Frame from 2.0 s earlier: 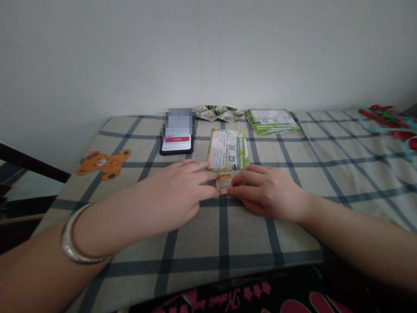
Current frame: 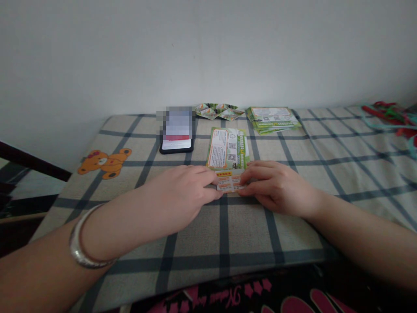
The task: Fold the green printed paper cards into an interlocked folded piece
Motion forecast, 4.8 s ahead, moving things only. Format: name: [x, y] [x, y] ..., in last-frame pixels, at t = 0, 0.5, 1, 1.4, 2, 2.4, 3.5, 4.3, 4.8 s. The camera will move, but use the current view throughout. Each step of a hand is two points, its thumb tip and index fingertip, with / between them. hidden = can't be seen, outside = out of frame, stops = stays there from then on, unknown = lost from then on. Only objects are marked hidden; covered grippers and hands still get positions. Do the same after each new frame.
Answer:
left hand: [203, 195]/[217, 198] [204, 196]/[217, 197] [203, 195]/[218, 201] [210, 187]/[219, 197] [220, 184]/[224, 167] [222, 186]/[225, 169] [220, 183]/[226, 176] [224, 185]/[223, 180] [215, 179]/[226, 175]
right hand: [251, 192]/[241, 198] [253, 191]/[243, 197] [262, 189]/[252, 198] [253, 185]/[243, 182] [245, 190]/[236, 169] [245, 186]/[236, 166] [255, 173]/[246, 174] [245, 191]/[236, 191] [254, 187]/[244, 190]

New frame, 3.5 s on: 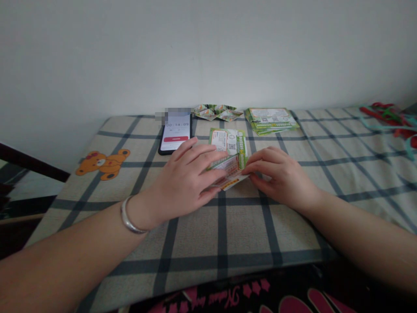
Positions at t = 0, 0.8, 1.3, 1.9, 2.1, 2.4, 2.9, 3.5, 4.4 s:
left hand: [217, 184]/[223, 176] [222, 186]/[220, 181] [212, 180]/[223, 175] [219, 180]/[224, 179] [219, 180]/[224, 182] [220, 182]/[226, 184] [221, 181]/[227, 184] [221, 183]/[226, 185] [223, 195]/[232, 194]
right hand: [252, 174]/[243, 175] [241, 191]/[233, 191] [251, 188]/[241, 190] [244, 192]/[231, 194] [244, 187]/[234, 192] [240, 183]/[235, 184] [235, 179]/[236, 180] [235, 177]/[235, 179] [236, 177]/[238, 175]

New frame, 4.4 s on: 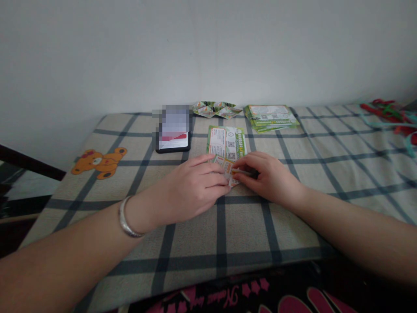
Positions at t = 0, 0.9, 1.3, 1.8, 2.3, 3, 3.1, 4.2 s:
right hand: [235, 175]/[237, 173] [239, 178]/[240, 181] [244, 175]/[243, 175] [246, 181]/[243, 182] [242, 179]/[239, 177] [239, 176]/[233, 174] [239, 176]/[233, 175] [241, 185]/[234, 183]

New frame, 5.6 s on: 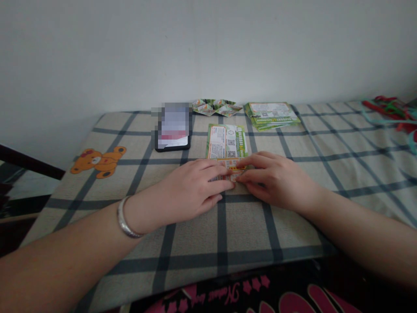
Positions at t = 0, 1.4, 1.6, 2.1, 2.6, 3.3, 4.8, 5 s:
left hand: [221, 194]/[232, 187] [221, 194]/[232, 187] [220, 194]/[232, 187] [222, 194]/[233, 187] [220, 188]/[230, 187] [224, 186]/[219, 184] [218, 179]/[220, 177] [217, 173]/[217, 173]
right hand: [246, 182]/[237, 183] [252, 172]/[248, 171] [255, 167]/[251, 168] [256, 167]/[254, 167] [250, 171]/[244, 169] [242, 184]/[244, 182] [247, 175]/[243, 174] [248, 171]/[243, 166]

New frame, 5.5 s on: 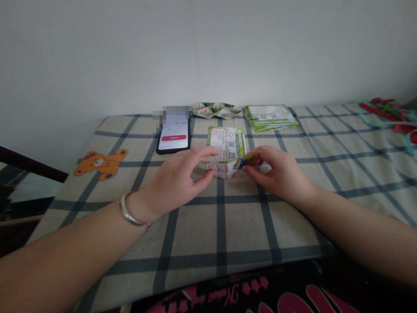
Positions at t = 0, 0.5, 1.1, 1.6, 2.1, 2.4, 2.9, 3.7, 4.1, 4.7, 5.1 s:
left hand: [210, 170]/[217, 153] [212, 170]/[222, 160] [220, 189]/[232, 184] [220, 190]/[232, 183] [219, 191]/[233, 183] [219, 192]/[231, 187] [219, 191]/[229, 189] [217, 191]/[229, 189] [217, 192]/[231, 189] [217, 191]/[234, 182] [216, 190]/[232, 181]
right hand: [245, 168]/[246, 165] [241, 169]/[243, 159] [244, 170]/[242, 163] [255, 175]/[245, 176] [249, 180]/[245, 181] [245, 178]/[242, 179] [237, 171]/[236, 172] [241, 169]/[241, 169] [240, 168]/[237, 168] stops

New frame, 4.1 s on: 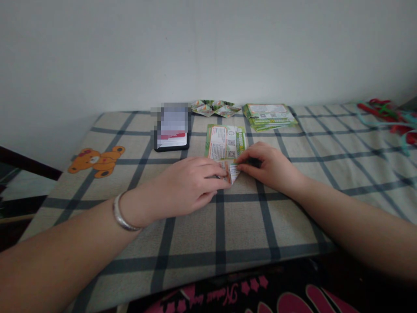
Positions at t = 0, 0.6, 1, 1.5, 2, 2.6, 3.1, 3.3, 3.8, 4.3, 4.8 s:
left hand: [217, 190]/[231, 187] [217, 189]/[234, 180] [216, 188]/[232, 179] [217, 188]/[232, 179] [216, 189]/[232, 183] [217, 189]/[231, 182] [217, 191]/[232, 182] [216, 190]/[232, 181] [216, 190]/[230, 182] [216, 191]/[227, 186] [216, 192]/[229, 186]
right hand: [240, 166]/[237, 166] [239, 166]/[236, 165] [240, 166]/[236, 165] [239, 171]/[232, 169] [241, 175]/[237, 174] [243, 173]/[241, 174] [245, 173]/[244, 175] [244, 174]/[244, 175] [242, 184]/[237, 185] [243, 182]/[240, 183] [250, 173]/[244, 172]

